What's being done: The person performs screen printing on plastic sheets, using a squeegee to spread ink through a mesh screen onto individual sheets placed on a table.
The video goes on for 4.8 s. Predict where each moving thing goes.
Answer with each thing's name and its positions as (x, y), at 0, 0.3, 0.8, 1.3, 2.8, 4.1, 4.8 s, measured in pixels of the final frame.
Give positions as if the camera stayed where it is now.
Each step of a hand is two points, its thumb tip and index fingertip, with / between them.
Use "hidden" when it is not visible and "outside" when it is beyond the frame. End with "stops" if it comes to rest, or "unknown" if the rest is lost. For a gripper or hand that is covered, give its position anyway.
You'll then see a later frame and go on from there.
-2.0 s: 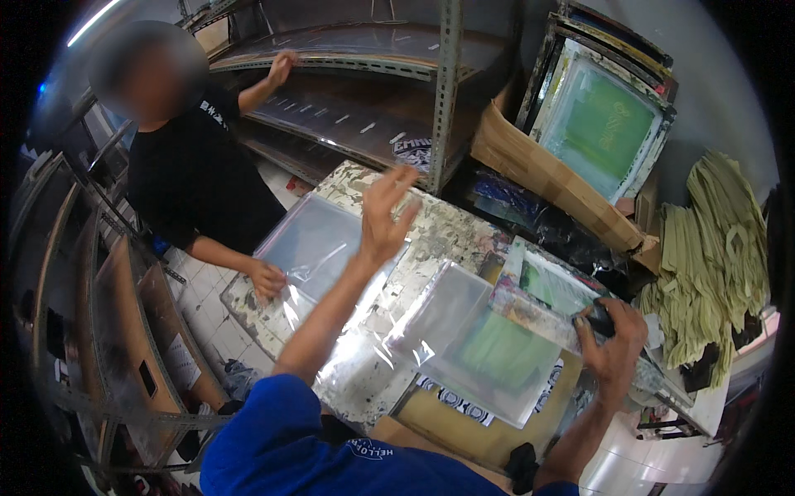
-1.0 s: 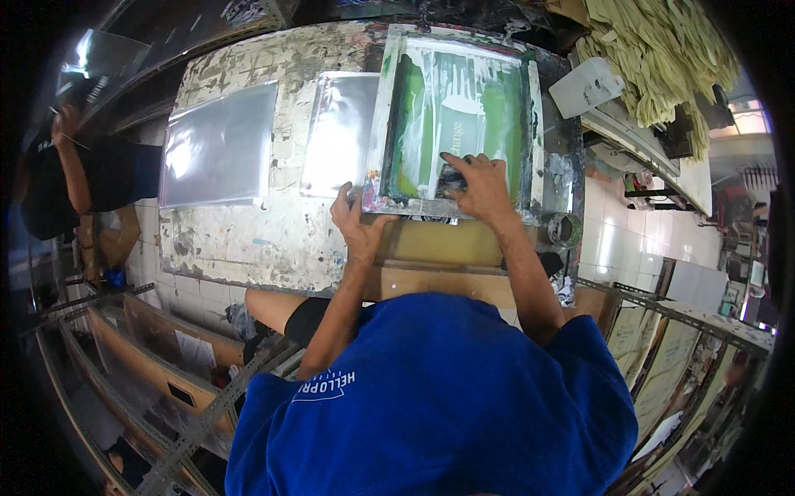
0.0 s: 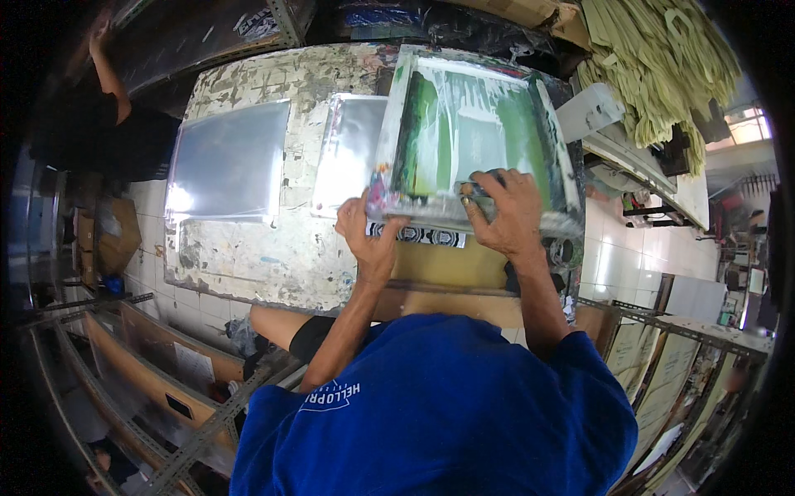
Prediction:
screen printing frame with green mesh: (478, 136) (482, 95) (504, 78) (496, 84) (467, 147) (489, 71) (483, 113)
small black squeegee: (484, 188) (519, 87) (539, 54) (532, 64) (467, 120) (538, 54) (518, 117)
clear plastic sheet: (353, 155) (353, 155) (447, 165) (254, 162) hidden hidden hidden
clear plastic sheet: hidden hidden hidden (446, 166) (446, 166) (420, 166) (247, 160)
left hand: (401, 219)/(369, 190) (348, 191)/(327, 183) (340, 171)/(335, 173) (228, 188)/(219, 188) (407, 241)/(375, 211) (332, 163)/(325, 164) (300, 173)/(265, 157)
right hand: (472, 196)/(480, 172) (495, 97)/(519, 76) (510, 55)/(533, 38) (503, 65)/(526, 42) (473, 124)/(468, 106) (514, 54)/(530, 33) (496, 121)/(508, 90)

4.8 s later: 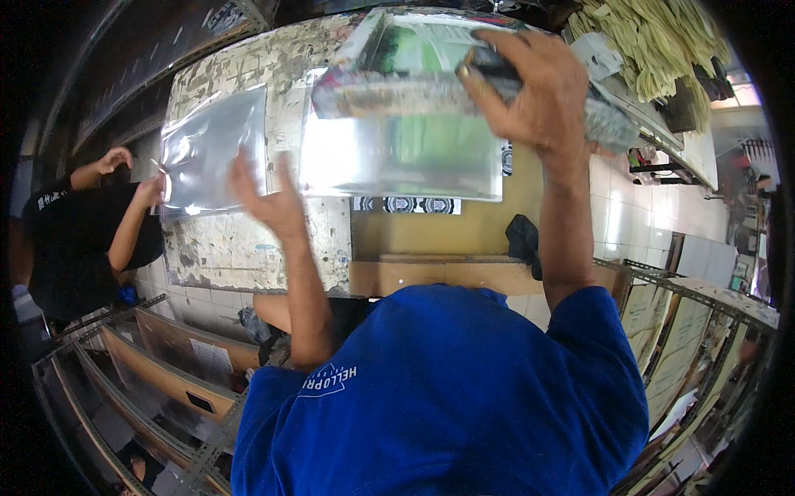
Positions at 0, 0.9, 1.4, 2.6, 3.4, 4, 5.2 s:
screen printing frame with green mesh: (453, 68) (453, 110) (452, 106) (452, 5) (456, 23) (456, 110) (461, 93)
small black squeegee: (494, 68) (455, 94) (460, 115) hidden hidden (452, 155) (481, 138)
clear plastic sheet: (400, 149) (400, 149) (400, 149) (403, 133) (240, 151) (164, 150) hidden
left hand: (277, 158)/(239, 149) (396, 213)/(365, 188) (395, 208)/(360, 183) (328, 180)/(325, 183) (212, 177)/(203, 182) (396, 209)/(361, 176) (369, 175)/(333, 157)
right hand: (470, 76)/(479, 40) (459, 105)/(449, 73) (464, 125)/(454, 104) outside outside (456, 162)/(451, 133) (467, 151)/(468, 116)

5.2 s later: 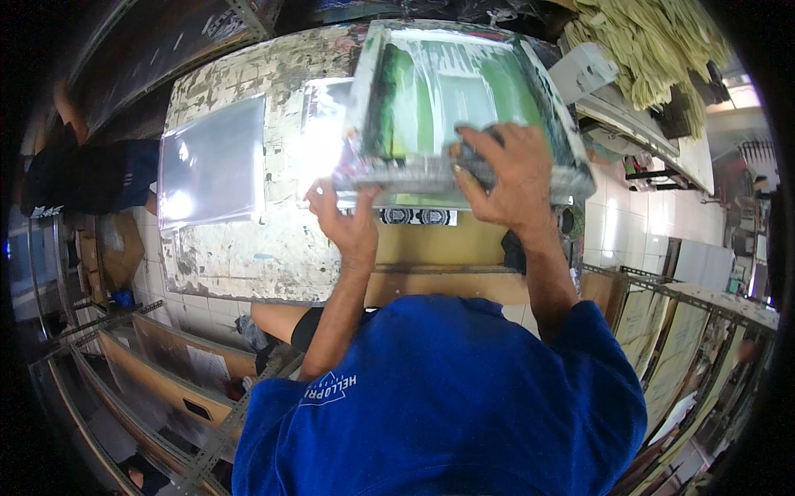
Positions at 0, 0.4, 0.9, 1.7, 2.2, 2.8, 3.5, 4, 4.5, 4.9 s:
screen printing frame with green mesh: (457, 105) (471, 23) (464, 18) (493, 22) (476, 13) (465, 45) (451, 129) (455, 121) (462, 102) (463, 21)
small black squeegee: (477, 151) hidden hidden hidden hidden hidden (447, 174) (449, 81) (474, 135) hidden
clear plastic sheet: (328, 134) (405, 142) (414, 144) (308, 158) (298, 95) (298, 95) hidden hidden hidden hidden
clear plastic sheet: hidden hidden hidden (479, 128) (439, 131) (333, 133) (333, 133) (333, 133) (333, 133) (403, 142)
left hand: (366, 186)/(330, 169) (333, 199)/(321, 201) (310, 154)/(304, 153) (268, 142)/(245, 134) (438, 163)/(410, 119) (403, 138)/(354, 96) (396, 224)/(357, 192) (392, 226)/(360, 196) (350, 177)/(320, 156) (331, 194)/(315, 195)
right hand: (463, 164)/(464, 129) (478, 1)/outside outside outside outside (465, 0)/(500, 10) (451, 185)/(441, 149) (453, 85)/(448, 65) (461, 148)/(470, 111) outside

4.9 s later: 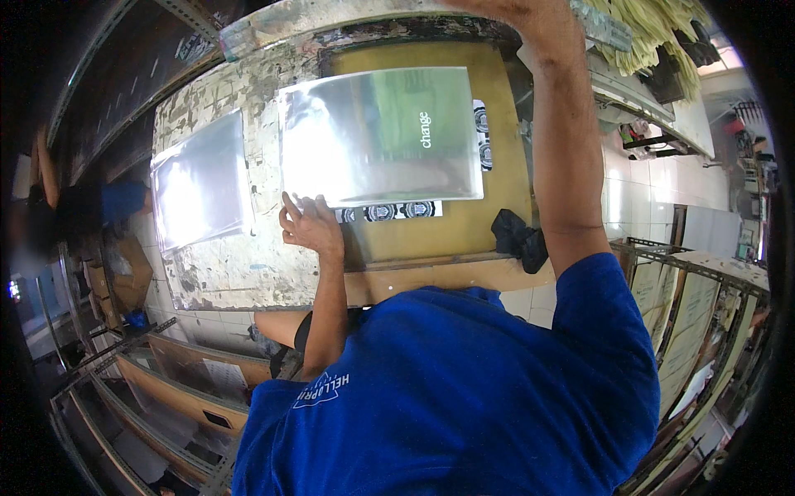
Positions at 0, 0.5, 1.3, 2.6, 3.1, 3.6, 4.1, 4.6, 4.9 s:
screen printing frame with green mesh: (397, 10) (393, 12) (400, 51) (426, 107) (388, 71) (381, 20) (374, 13) (382, 14) (382, 10)
small black squeegee: hidden hidden (447, 19) (423, 83) (453, 71) outside outside stops
clear plastic sheet: (381, 136) (370, 138) (234, 211) (234, 211) hidden hidden hidden hidden hidden
clear plastic sheet: hidden hidden (373, 146) (373, 146) (373, 146) (372, 135) (351, 144) (230, 190) (238, 206)
left hand: (317, 197)/(303, 199) (265, 170)/(263, 169) (215, 199)/(192, 202) (384, 220)/(346, 198) (334, 167)/(296, 155) (320, 194)/(310, 192) (265, 167)/(261, 167) (189, 236)/(186, 236) (186, 250)/(184, 252)
right hand: outside outside (418, 26)/(439, 3) (428, 93)/(419, 74) (430, 87)/(433, 38) outside outside stops

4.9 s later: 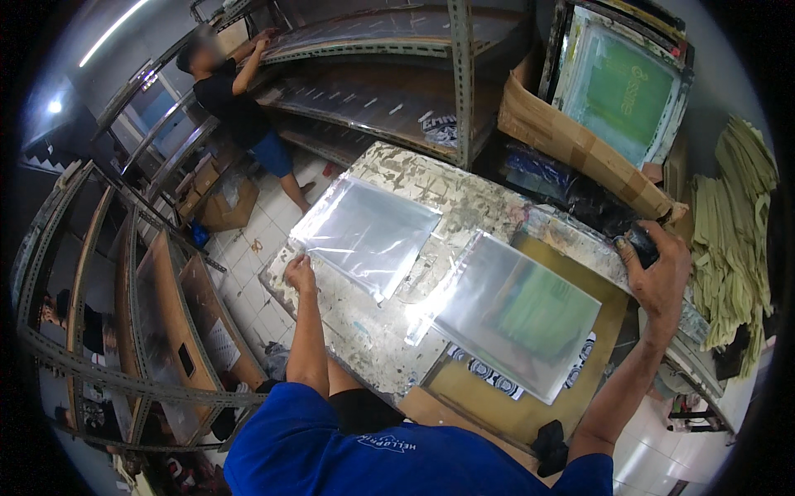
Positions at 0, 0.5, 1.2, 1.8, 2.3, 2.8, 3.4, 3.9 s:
screen printing frame with green mesh: (596, 250) (595, 250) (566, 304) (557, 318) (554, 314) (571, 300) (591, 255) (603, 267)
small black squeegee: (641, 246) (637, 244) (568, 348) (540, 344) (568, 287) (569, 344) (633, 249) (630, 250)
left hand: (305, 256)/(302, 255) (296, 259)/(289, 260) (503, 349)/(484, 300) (470, 370)/(457, 344) (469, 369)/(457, 340) (491, 334)/(477, 305) (439, 321)/(431, 314) (446, 304)/(442, 304)
right hand: (625, 249)/(642, 226) (624, 248)/(641, 227) (565, 348)/(577, 327) (536, 354)/(546, 323) (567, 294)/(570, 277) (560, 347)/(578, 325) (610, 251)/(632, 229) (616, 242)/(632, 230)

